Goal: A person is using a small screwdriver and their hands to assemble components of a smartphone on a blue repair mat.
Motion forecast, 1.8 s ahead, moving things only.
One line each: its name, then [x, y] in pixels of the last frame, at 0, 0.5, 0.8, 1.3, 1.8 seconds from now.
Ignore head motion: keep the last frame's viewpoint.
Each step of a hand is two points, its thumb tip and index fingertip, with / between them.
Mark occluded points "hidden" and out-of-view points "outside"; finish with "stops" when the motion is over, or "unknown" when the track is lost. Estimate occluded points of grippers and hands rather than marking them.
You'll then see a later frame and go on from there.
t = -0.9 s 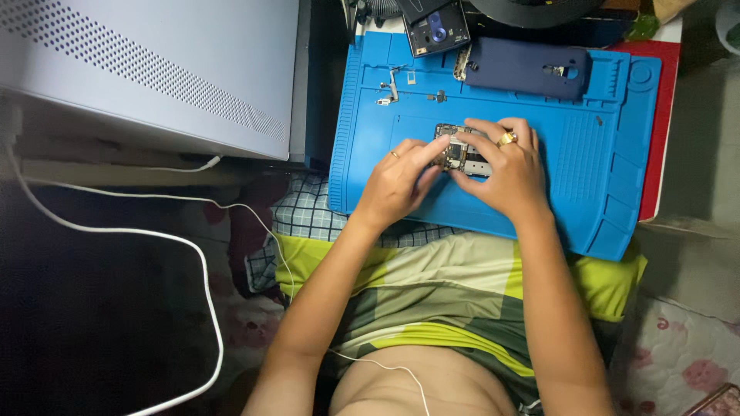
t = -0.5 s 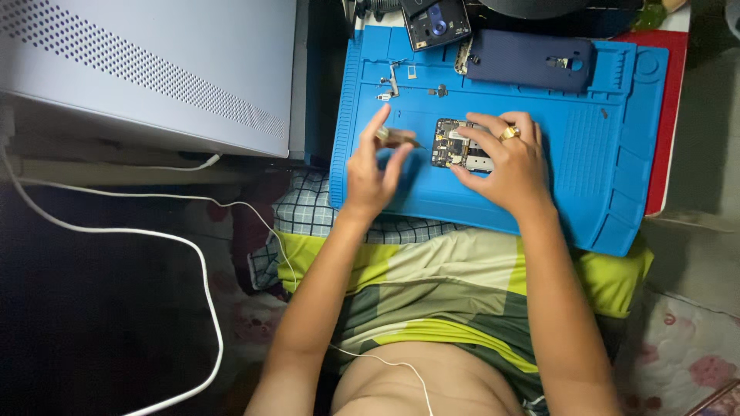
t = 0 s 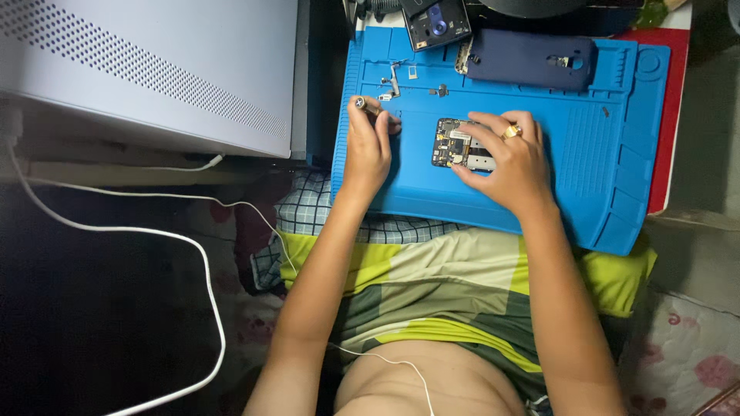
small precision screwdriver: [375, 110] [415, 117] [443, 129] [454, 134] [455, 139]
left hand: [383, 112]/[381, 106] [427, 126]/[414, 103] [448, 138]/[435, 104] [455, 147]/[445, 113] [460, 147]/[456, 114]

